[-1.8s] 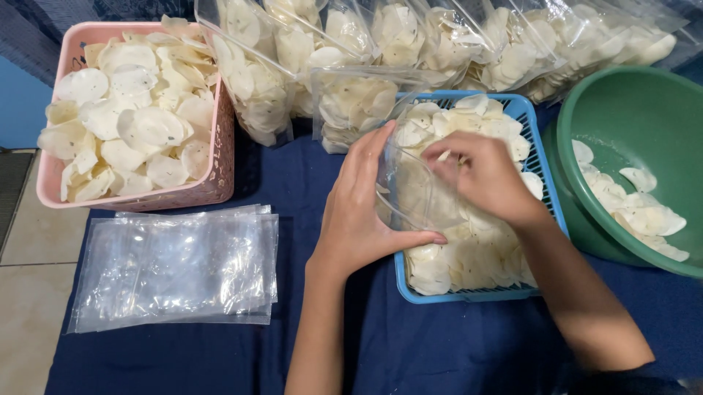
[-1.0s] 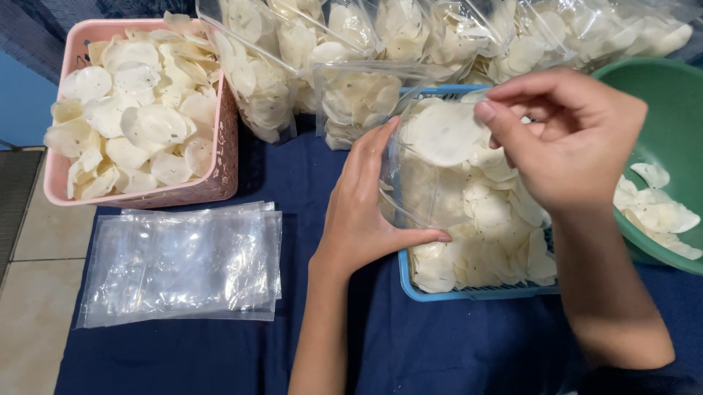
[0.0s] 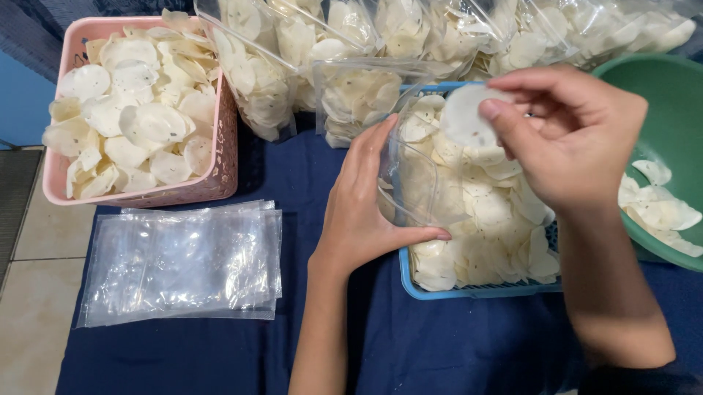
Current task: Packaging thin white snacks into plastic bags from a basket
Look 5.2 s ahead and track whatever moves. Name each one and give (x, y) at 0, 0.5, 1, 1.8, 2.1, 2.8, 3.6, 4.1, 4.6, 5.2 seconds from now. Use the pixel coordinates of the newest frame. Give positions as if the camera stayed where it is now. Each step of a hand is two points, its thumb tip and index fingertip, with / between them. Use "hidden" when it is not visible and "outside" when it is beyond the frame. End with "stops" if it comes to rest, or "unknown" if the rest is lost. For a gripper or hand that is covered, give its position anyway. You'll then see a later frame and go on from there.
right hand: (488, 106)/(498, 81) (455, 210)/(437, 192) (466, 141)/(468, 132) (435, 210)/(436, 187) (457, 152)/(453, 134) (423, 202)/(422, 178) (482, 121)/(483, 87) (440, 162)/(468, 108) (479, 184)/(469, 166) (499, 112)/(505, 85)

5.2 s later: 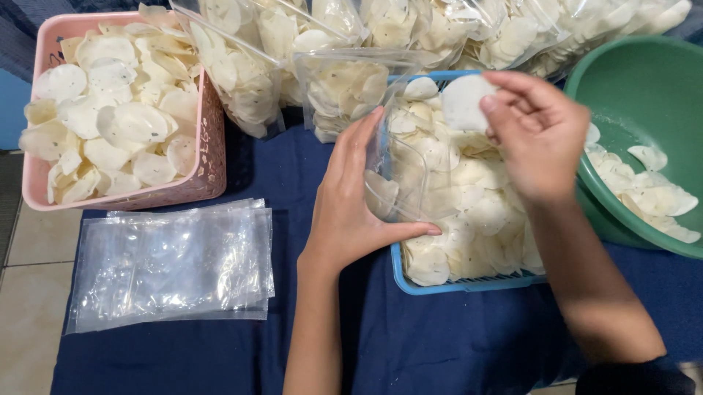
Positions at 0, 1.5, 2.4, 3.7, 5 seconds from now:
clear zip plastic bag: (406, 172) (384, 162) stops
left hand: (442, 232)/(380, 111) (427, 210)/(354, 107) stops
right hand: (486, 101)/(490, 73) (449, 103)/(454, 67) (435, 154)/(436, 153) (472, 70)/(479, 59) (447, 108)/(447, 86)

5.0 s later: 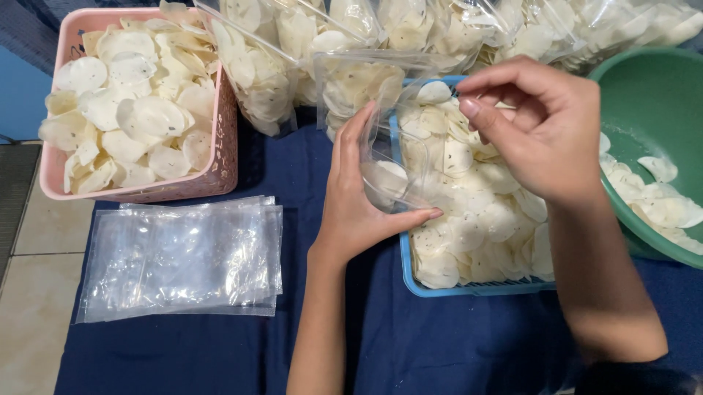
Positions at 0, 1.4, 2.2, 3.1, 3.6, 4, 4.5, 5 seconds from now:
clear zip plastic bag: (401, 161) (402, 158) (401, 159) (401, 159) (402, 159) (402, 158) (395, 160) (380, 218)
left hand: (438, 210)/(371, 107) (441, 210)/(374, 106) (440, 209)/(373, 105) (440, 211)/(370, 106) (441, 212)/(371, 107) (439, 209)/(372, 106) (438, 211)/(361, 110) (387, 295)/(335, 172)
right hand: (465, 108)/(467, 87) (431, 238)/(442, 219) (461, 122)/(461, 107) (453, 126)/(451, 107) (436, 217)/(437, 187) (453, 185)/(446, 180) (469, 126)/(467, 98) (398, 239)/(427, 192)

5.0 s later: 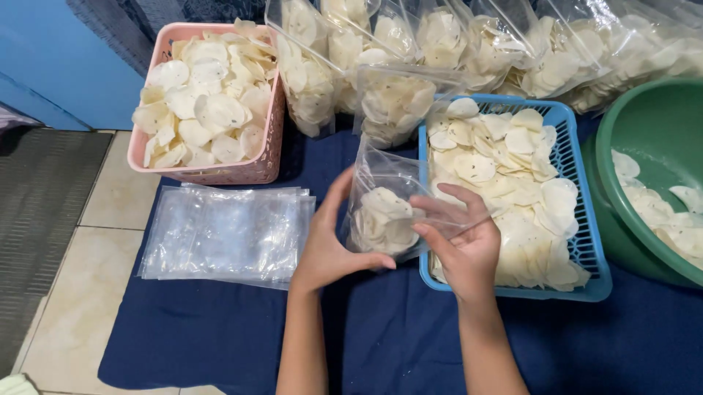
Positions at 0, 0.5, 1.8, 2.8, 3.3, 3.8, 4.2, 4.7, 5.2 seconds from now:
clear zip plastic bag: (398, 206) (412, 210) (422, 184) (386, 198) (411, 202) stops
left hand: (400, 273)/(360, 164) (399, 293)/(372, 203) (389, 240)/(353, 195) (421, 236)/(350, 178) (435, 250)/(364, 180) (428, 244)/(369, 188) stops
right hand: (413, 226)/(441, 186) (387, 265)/(417, 221) (401, 246)/(436, 202) (478, 231)/(498, 192) (445, 225)/(459, 196) (491, 137)/(502, 125) (459, 186)/(455, 171) (471, 149)/(471, 139) (433, 172)/(430, 161)

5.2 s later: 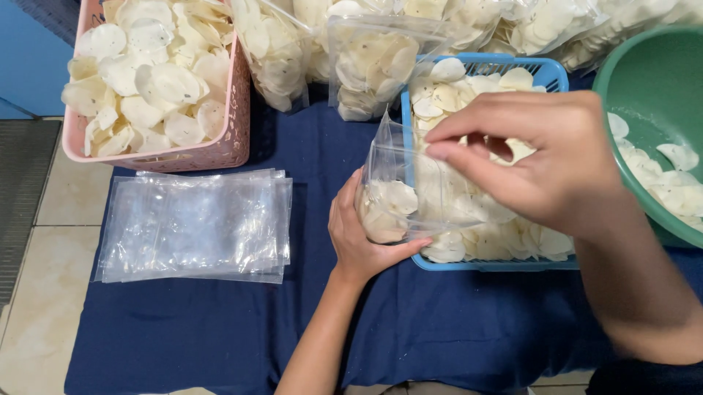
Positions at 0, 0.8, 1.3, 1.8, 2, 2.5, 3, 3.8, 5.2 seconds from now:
thin white chip: hidden hidden hidden (479, 98) (441, 141) hidden hidden hidden hidden
right hand: (438, 153)/(435, 140) (481, 118)/(480, 122) (449, 187)/(445, 163) (485, 101)/(496, 74) (468, 139)/(468, 95) (452, 191)/(454, 157) (431, 194)/(435, 163) (490, 102)/(484, 92) (474, 189)/(494, 181)

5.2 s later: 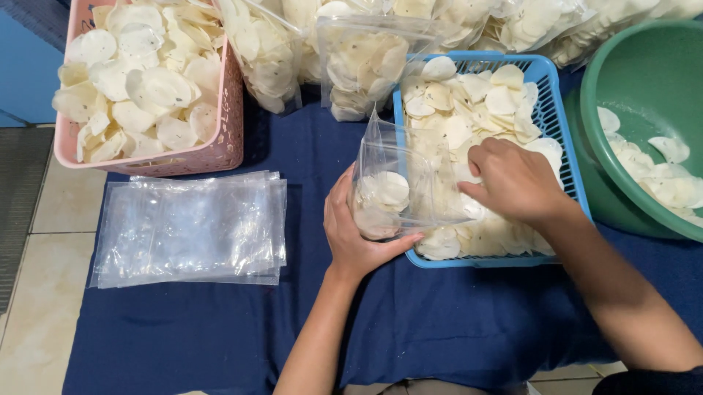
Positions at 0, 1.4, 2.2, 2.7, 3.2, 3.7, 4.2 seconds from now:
right hand: (466, 186)/(486, 178) (461, 168)/(465, 165) (452, 183)/(455, 158) (483, 96)/(479, 85) (482, 139)/(478, 124) (477, 122)/(474, 115) (470, 118)/(465, 106)

